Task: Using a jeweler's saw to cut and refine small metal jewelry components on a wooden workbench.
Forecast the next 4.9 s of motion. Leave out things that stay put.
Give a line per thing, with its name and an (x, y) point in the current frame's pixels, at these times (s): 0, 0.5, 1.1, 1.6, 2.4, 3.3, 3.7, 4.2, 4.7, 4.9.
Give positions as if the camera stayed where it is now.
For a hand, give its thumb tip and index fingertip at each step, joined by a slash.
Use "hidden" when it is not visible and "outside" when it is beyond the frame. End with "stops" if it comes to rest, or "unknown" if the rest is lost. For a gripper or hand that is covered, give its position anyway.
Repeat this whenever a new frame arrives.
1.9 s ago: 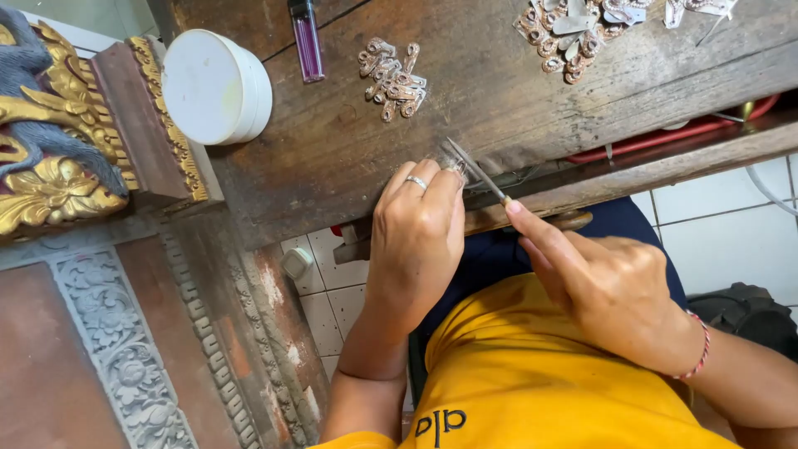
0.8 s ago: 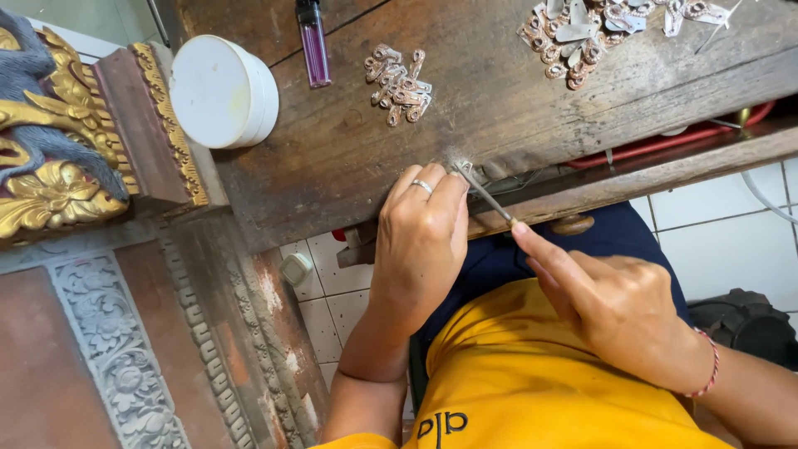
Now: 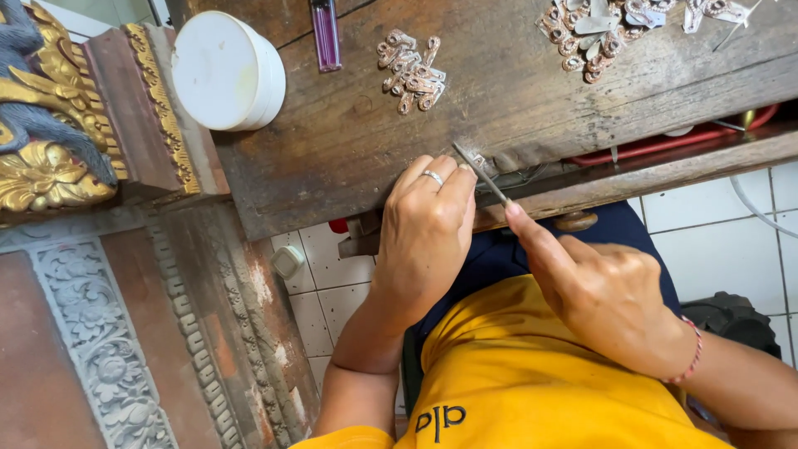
needle file with wooden handle: (503, 198) (491, 179) (527, 167) (659, 44) outside (619, 162) (552, 205) (543, 189) (548, 179) (551, 177)
small silver jewelry piece: (475, 165) (475, 163) (470, 159) (400, 51) hidden (433, 54) stops
small silver jewelry piece: hidden hidden hidden hidden hidden (568, 212) (533, 246) (532, 245) (518, 245) (525, 232)
left hand: (463, 173)/(461, 202) (464, 170)/(458, 201) (465, 172)/(463, 191) (390, 87)/(393, 49) outside (559, 222)/(556, 223) (524, 251)/(520, 254) (525, 247)/(525, 247) (530, 255)/(518, 244) (522, 249)/(520, 241)
right hand: (532, 247)/(512, 210) (521, 228)/(499, 194) (553, 222)/(540, 180) (656, 94)/(679, 36) (733, 38)/outside (591, 210)/(587, 189) (546, 248)/(541, 246) (539, 237)/(538, 244) (534, 226)/(534, 237) (535, 224)/(522, 217)

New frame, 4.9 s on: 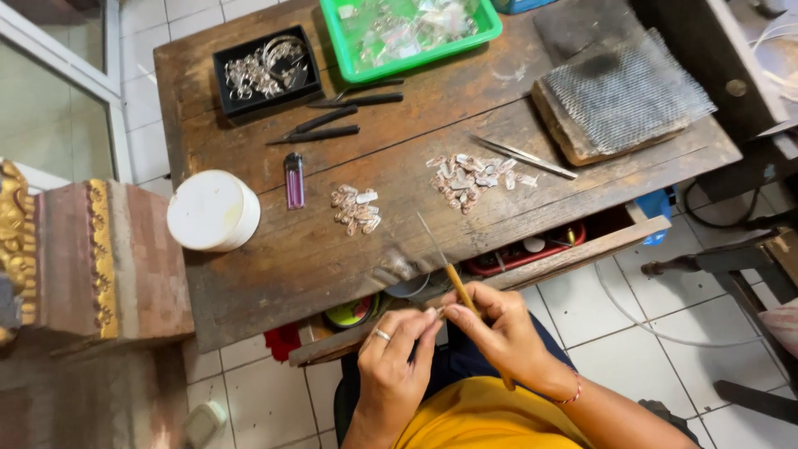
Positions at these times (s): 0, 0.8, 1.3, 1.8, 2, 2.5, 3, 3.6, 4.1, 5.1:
needle file with wooden handle: (453, 274) (435, 293) (445, 301) (426, 291) (440, 305) (442, 309) (440, 309) (437, 294) (419, 287) (438, 306)
small silver jewelry piece: (440, 313) (399, 274) (401, 269) stops
left hand: (438, 321)/(435, 316) (400, 279)/(394, 274) (393, 278)/(398, 289) (393, 272)/(399, 286) (394, 273)/(399, 283) (394, 275)/(398, 287) (394, 282)/(396, 295) stops
right hand: (447, 309)/(439, 307) (458, 322)/(444, 300) (471, 331)/(456, 307) (450, 314)/(434, 297) (463, 330)/(450, 311) (468, 336)/(453, 317) (465, 342)/(453, 314) (461, 327)/(450, 300) (451, 316)/(427, 295) (464, 338)/(448, 312)

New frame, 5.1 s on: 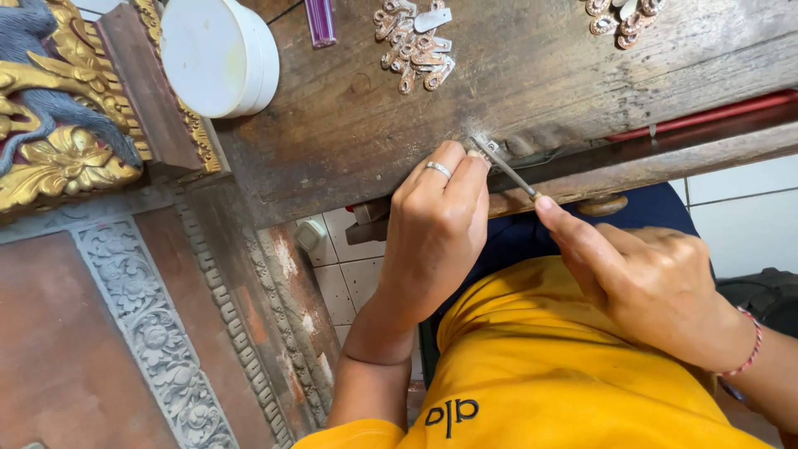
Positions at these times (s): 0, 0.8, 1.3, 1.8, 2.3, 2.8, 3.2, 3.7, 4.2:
needle file with wooden handle: (531, 192) (509, 174) (513, 155) (534, 199) (540, 200) (526, 178) (511, 177) (534, 195) (531, 200)
right hand: (562, 239)/(545, 205) (554, 214)/(523, 187) (543, 204)/(528, 169) (571, 243)/(547, 212) (575, 250)/(557, 211) (559, 231)/(540, 192) (557, 225)/(524, 190) (578, 239)/(547, 209) (566, 244)/(544, 212)

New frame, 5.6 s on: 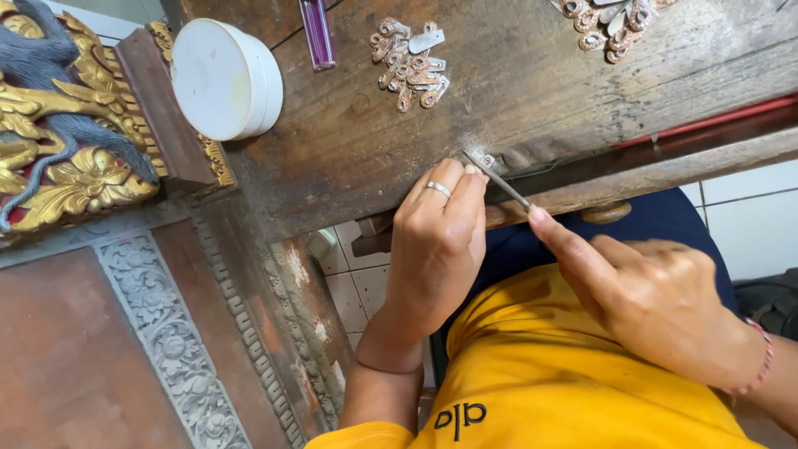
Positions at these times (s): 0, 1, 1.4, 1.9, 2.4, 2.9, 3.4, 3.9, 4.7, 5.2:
needle file with wooden handle: (525, 205) (525, 200) (525, 161) outside outside outside outside (542, 193) (560, 181) (554, 200)
small silver jewelry piece: hidden hidden hidden hidden hidden (486, 158) (475, 186) (479, 176) stops
left hand: (474, 174)/(475, 202) (475, 174)/(478, 201) (466, 184)/(474, 199) (437, 50)/outside outside (496, 164)/(486, 152) (480, 188)/(463, 181) (483, 179)/(468, 177) (474, 175)/(475, 184) (471, 178)/(470, 196)
right hand: (571, 255)/(538, 217) (574, 252)/(538, 215) (563, 210)/(536, 177) outside outside outside outside (572, 238)/(557, 207) (590, 227)/(576, 194) (586, 243)/(569, 212)

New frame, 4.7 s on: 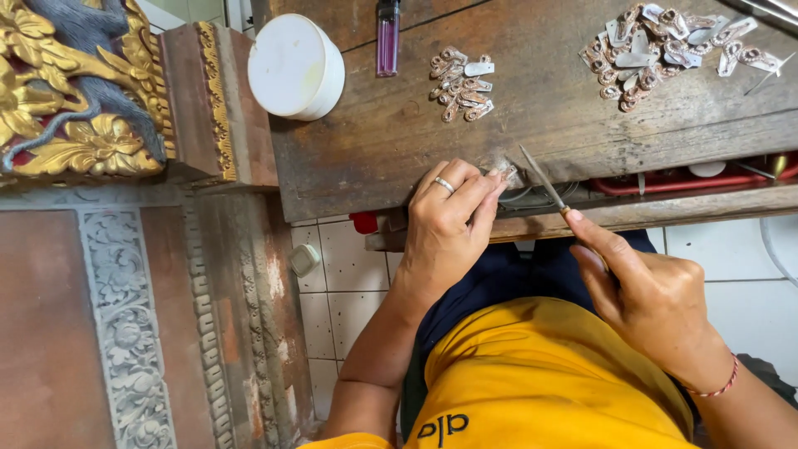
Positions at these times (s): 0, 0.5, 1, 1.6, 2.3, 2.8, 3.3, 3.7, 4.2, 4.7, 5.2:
needle file with wooden handle: (561, 206) (553, 222) (512, 192) (511, 192) (538, 210) (513, 195) (517, 191) (540, 212) (519, 198) (531, 187) (526, 212)
left hand: (500, 177)/(498, 184) (497, 178)/(493, 194) (484, 181)/(488, 196) (486, 179)/(490, 194) (487, 182)/(491, 194) (491, 176)/(487, 195) (488, 174)/(487, 193) (487, 186)/(485, 202) stops
right hand: (582, 250)/(575, 217) (576, 264)/(566, 232) (540, 235)/(520, 204) (537, 238)/(519, 205) (558, 263)/(555, 223) (538, 238)/(518, 208) (542, 233)/(522, 202) (561, 256)/(552, 224) (543, 240)/(529, 209) (549, 234)/(542, 198) (545, 262)/(533, 225)

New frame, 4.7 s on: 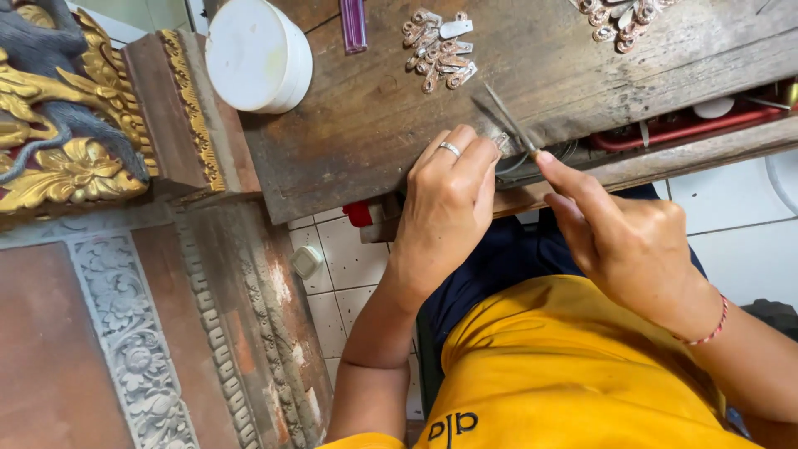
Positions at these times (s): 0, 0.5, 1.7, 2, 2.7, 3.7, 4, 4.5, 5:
needle file with wooden handle: (532, 150) (530, 178) (520, 172) (534, 189) (558, 195) (532, 183) (544, 138) outside outside
left hand: (487, 151)/(487, 169) (482, 149)/(484, 174) (488, 153)/(494, 164) (489, 154)/(498, 164) (482, 154)/(490, 166) (476, 153)/(487, 172) (489, 154)/(483, 172) (516, 11)/outside outside
right hand: (558, 199)/(545, 161) (557, 229)/(539, 191) (553, 215)/(531, 185) (562, 240)/(547, 202) (586, 243)/(574, 207) (558, 233)/(545, 195) (574, 191)/(560, 151) outside outside

